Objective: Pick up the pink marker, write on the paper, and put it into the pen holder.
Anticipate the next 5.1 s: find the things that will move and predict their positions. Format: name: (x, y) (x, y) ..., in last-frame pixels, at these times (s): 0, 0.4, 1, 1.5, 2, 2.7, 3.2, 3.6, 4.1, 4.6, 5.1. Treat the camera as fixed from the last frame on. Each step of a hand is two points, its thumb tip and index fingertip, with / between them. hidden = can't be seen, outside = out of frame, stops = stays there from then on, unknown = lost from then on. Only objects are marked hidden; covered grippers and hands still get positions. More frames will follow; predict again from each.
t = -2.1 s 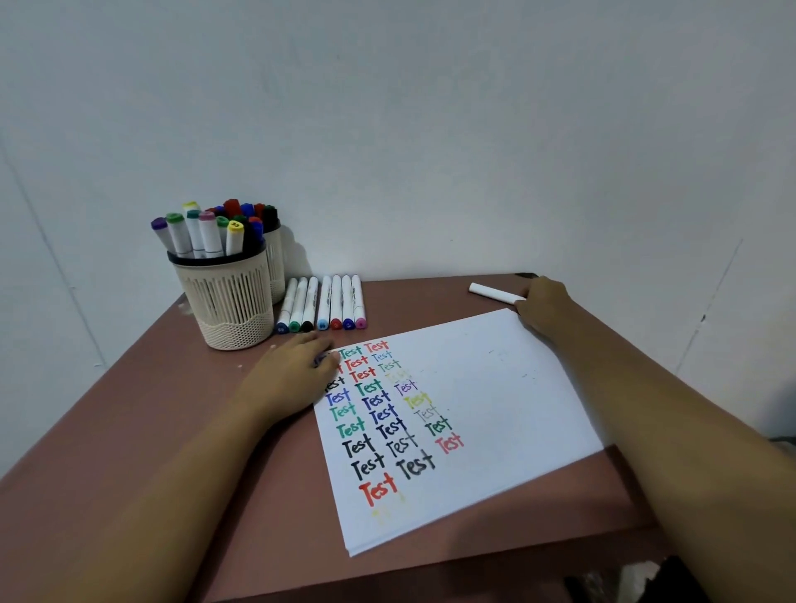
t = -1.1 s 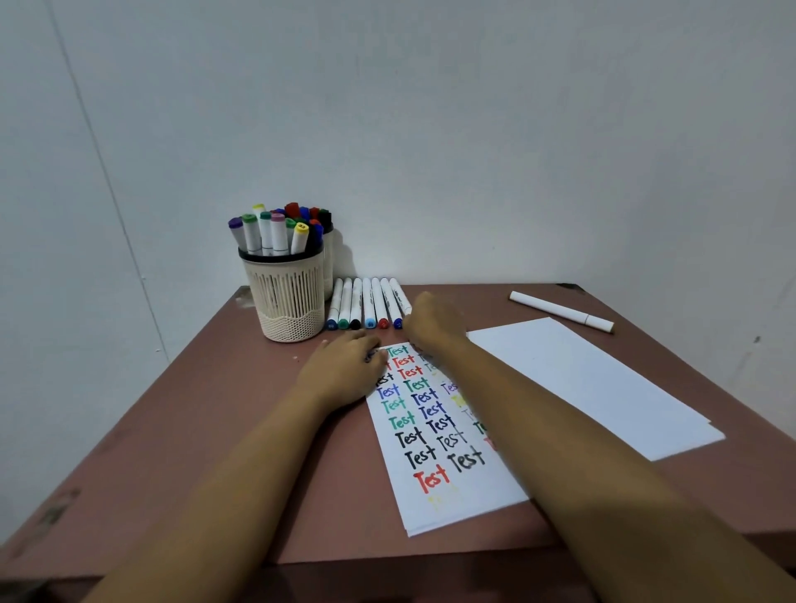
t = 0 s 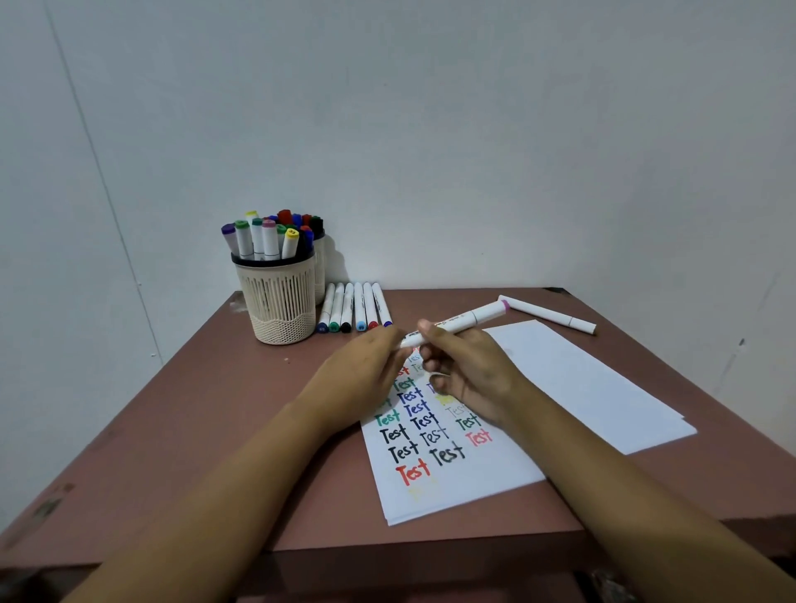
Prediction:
pink marker: (450, 326) (448, 326) (446, 318) (507, 328) (511, 383) (509, 389) (519, 384) (513, 384) (514, 379) (528, 380) (504, 379)
pink marker's cap: hidden hidden (386, 350) (366, 335) (371, 348) stops
left hand: (409, 346)/(408, 335) (417, 344)/(420, 339) (420, 340)/(415, 345) (364, 329)/(374, 315) (378, 348)/(377, 323) (378, 349)/(382, 328) (379, 350)/(381, 330) stops
right hand: (419, 320)/(418, 338) (419, 323)/(418, 334) (423, 317)/(420, 324) (438, 316)/(461, 328) (445, 391)/(476, 418) (454, 411)/(485, 423) (463, 408)/(484, 424) (461, 407)/(492, 424) (465, 401)/(501, 419) (474, 394)/(510, 415) (473, 398)/(497, 417)

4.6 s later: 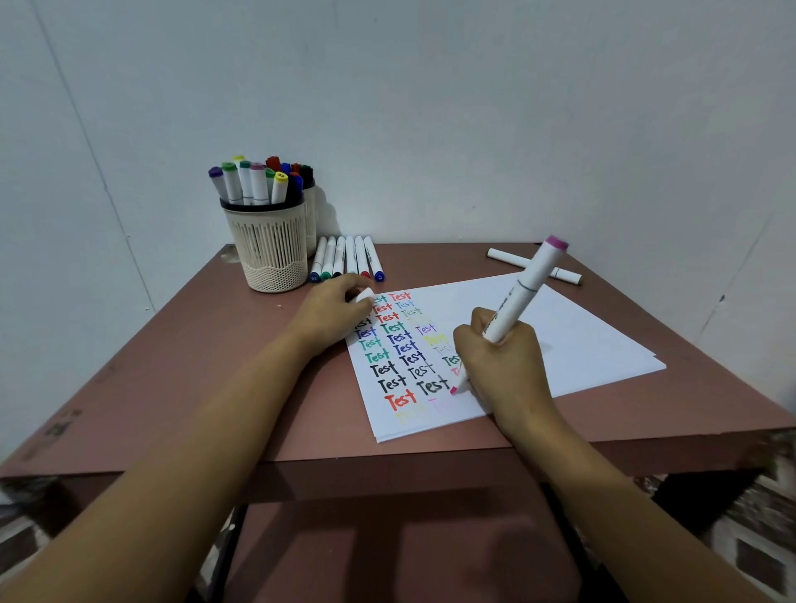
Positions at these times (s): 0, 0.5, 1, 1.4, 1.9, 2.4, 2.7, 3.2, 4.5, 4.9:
pink marker: (510, 313) (488, 314) (506, 310) (511, 252) (460, 238) (438, 250) (438, 255) (435, 259) (418, 264) (412, 261)
pink marker's cap: (364, 296) (365, 296) (365, 298) (374, 297) (380, 291) (384, 281) (390, 280) (394, 278) (373, 277) (366, 273)
left hand: (371, 295)/(375, 281) (371, 294)/(376, 282) (372, 295)/(378, 285) (383, 296)/(383, 270) (390, 290)/(390, 279) (396, 279)/(396, 272) (397, 283)/(393, 280) (394, 284)/(391, 276) (397, 275)/(392, 275) (391, 273)/(388, 269)
right hand: (460, 331)/(492, 346) (459, 335)/(480, 349) (466, 330)/(490, 346) (436, 245)/(452, 290) (418, 260)/(420, 265) (401, 250)/(413, 270) (396, 260)/(412, 276) (397, 260)/(411, 274) (406, 255)/(415, 269) (407, 247)/(390, 279)

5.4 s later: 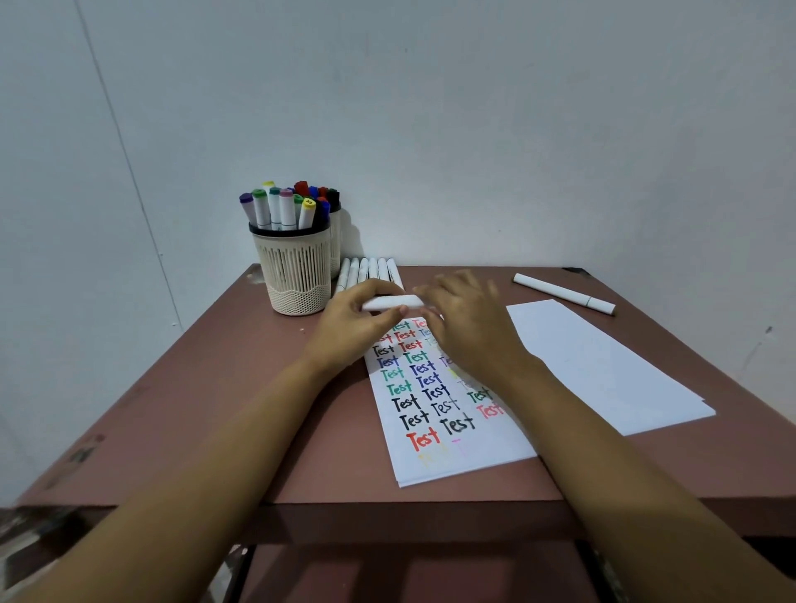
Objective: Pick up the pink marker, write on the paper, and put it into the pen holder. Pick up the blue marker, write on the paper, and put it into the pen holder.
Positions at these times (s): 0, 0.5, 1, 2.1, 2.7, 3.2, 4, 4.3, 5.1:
pink marker: (414, 301) (516, 280) (545, 287) (578, 305) stops
blue marker: (396, 275) (396, 275) (396, 275) (417, 273) (460, 301) (478, 306) (570, 312) (602, 365) (553, 356)
pink marker's cap: (376, 303) (473, 273) (518, 281) (518, 281) hidden hidden hidden hidden hidden
left hand: (405, 307)/(405, 295) (389, 323)/(386, 310) (392, 325)/(384, 311) (390, 327)/(383, 317) (415, 323)/(409, 308) (430, 327)/(427, 311) (374, 302)/(388, 304) (373, 308)/(390, 306) (377, 317)/(393, 312)
right hand: (425, 307)/(418, 295) (518, 285)/(511, 280) (572, 298)/(557, 295) (432, 279)/(436, 283) (491, 282)/(486, 293) (438, 296)/(446, 326) (488, 286)/(513, 297) (486, 327)/(514, 363) (487, 354)/(508, 386)

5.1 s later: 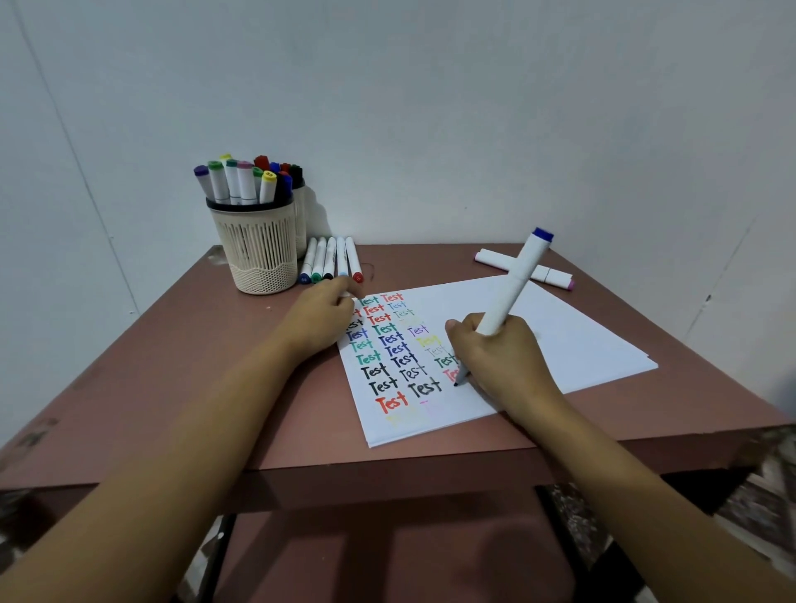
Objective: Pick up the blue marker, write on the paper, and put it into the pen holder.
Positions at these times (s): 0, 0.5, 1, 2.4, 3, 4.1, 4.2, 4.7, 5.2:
blue marker: (505, 302) (498, 303) (516, 302) (522, 299) (513, 297) (478, 232) (459, 240) (440, 248) (435, 253)
blue marker's cap: (350, 297) (350, 297) (350, 298) (350, 299) (344, 293) (378, 288) (377, 286) (388, 285) (398, 280)
left hand: (344, 291)/(361, 287) (344, 292)/(363, 289) (345, 294)/(363, 290) (346, 295)/(364, 292) (344, 294)/(358, 275) (384, 290)/(390, 262) (383, 286)/(381, 265) (393, 285)/(396, 271) (403, 279)/(395, 294)
right hand: (452, 321)/(472, 349) (451, 323)/(472, 349) (468, 319)/(485, 346) (468, 306)/(493, 343) (472, 307)/(488, 342) (430, 238)/(434, 254) (416, 251)/(426, 263) (395, 247)/(423, 271) (396, 266)/(412, 274)

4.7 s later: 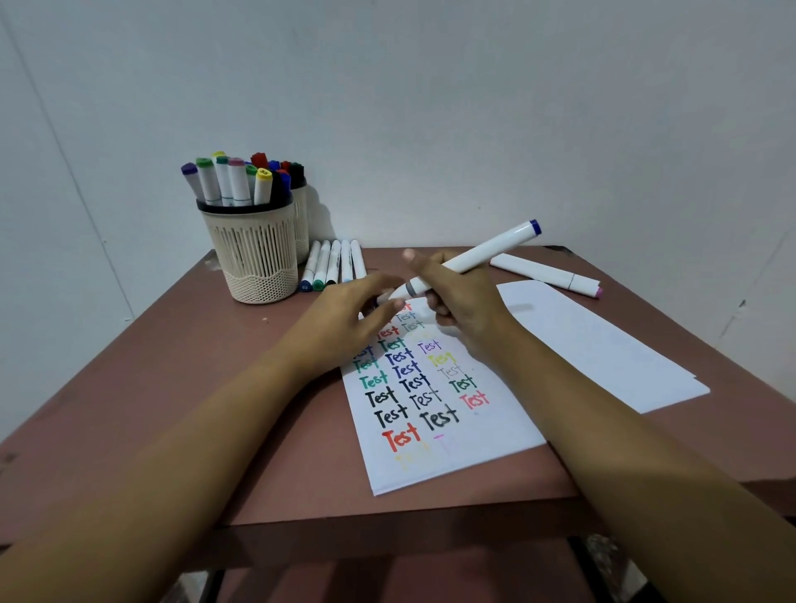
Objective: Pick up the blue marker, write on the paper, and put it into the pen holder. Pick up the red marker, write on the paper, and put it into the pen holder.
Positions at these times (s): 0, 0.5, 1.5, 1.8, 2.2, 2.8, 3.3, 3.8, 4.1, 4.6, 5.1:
blue marker: (464, 262) (459, 268) (404, 292) (422, 268) (527, 273) (552, 284) stops
red marker: (358, 261) (358, 261) (358, 261) (358, 261) (358, 261) (358, 261) (372, 259) (427, 275) (437, 283) (443, 279) (525, 268)
blue marker's cap: (396, 296) (408, 292) (375, 289) (379, 259) (497, 265) (492, 264) (492, 264) hidden hidden hidden hidden
left hand: (401, 296)/(405, 279) (412, 289)/(403, 306) (363, 286)/(369, 273) (361, 289)/(351, 252) (364, 314)/(345, 290) (366, 316)/(347, 294) (365, 316)/(347, 295) (383, 298)/(369, 265) (396, 302)/(387, 294) (407, 303)/(393, 289) (344, 293)/(357, 277)
right hand: (403, 253)/(436, 280) (405, 274)/(423, 284) (409, 280)/(407, 277) (437, 262)/(435, 263) (552, 276)/(552, 281) (404, 255)/(416, 271) (387, 265)/(393, 269) (479, 262)/(471, 270) (440, 254)/(435, 279) (418, 276)/(415, 285) (455, 266)/(468, 282)

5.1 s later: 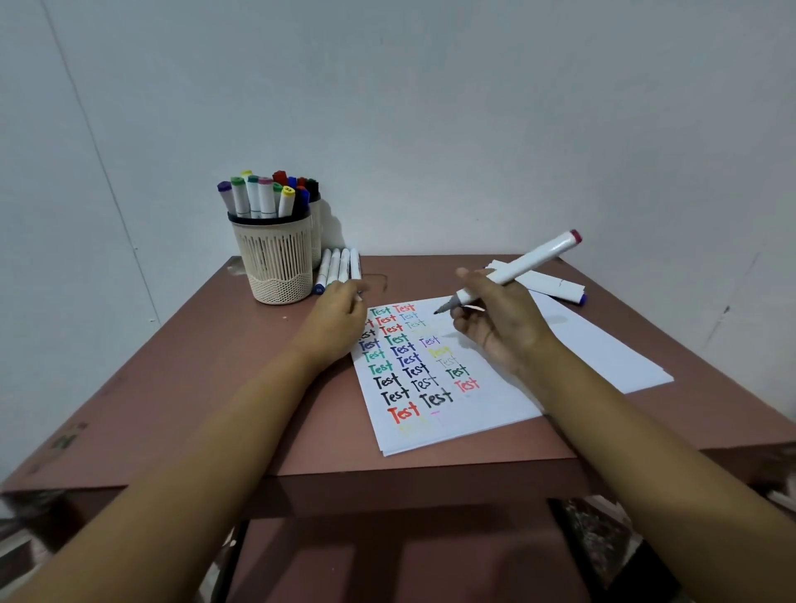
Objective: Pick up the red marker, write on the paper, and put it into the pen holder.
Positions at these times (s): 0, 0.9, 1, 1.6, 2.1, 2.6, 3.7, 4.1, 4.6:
red marker: (510, 271) (540, 331) (543, 329) (555, 328) (550, 326) (559, 324) (550, 271) (477, 265) (452, 272)
red marker's cap: (358, 298) (359, 309) (359, 309) (359, 309) (359, 309) (358, 309) (371, 289) (382, 290) (394, 293)
left hand: (356, 294)/(367, 280) (362, 311)/(368, 289) (363, 311)/(369, 290) (362, 311)/(370, 293) (365, 310)/(370, 295) (364, 309)/(371, 297) (376, 287)/(380, 269) (387, 286)/(390, 275) (398, 290)/(402, 283)
right hand: (453, 270)/(463, 283) (477, 360)/(509, 361) (480, 357)/(514, 358) (489, 355)/(521, 361) (489, 352)/(522, 359) (495, 351)/(525, 362) (475, 266)/(491, 290) (433, 267)/(431, 271) (412, 273)/(411, 281)

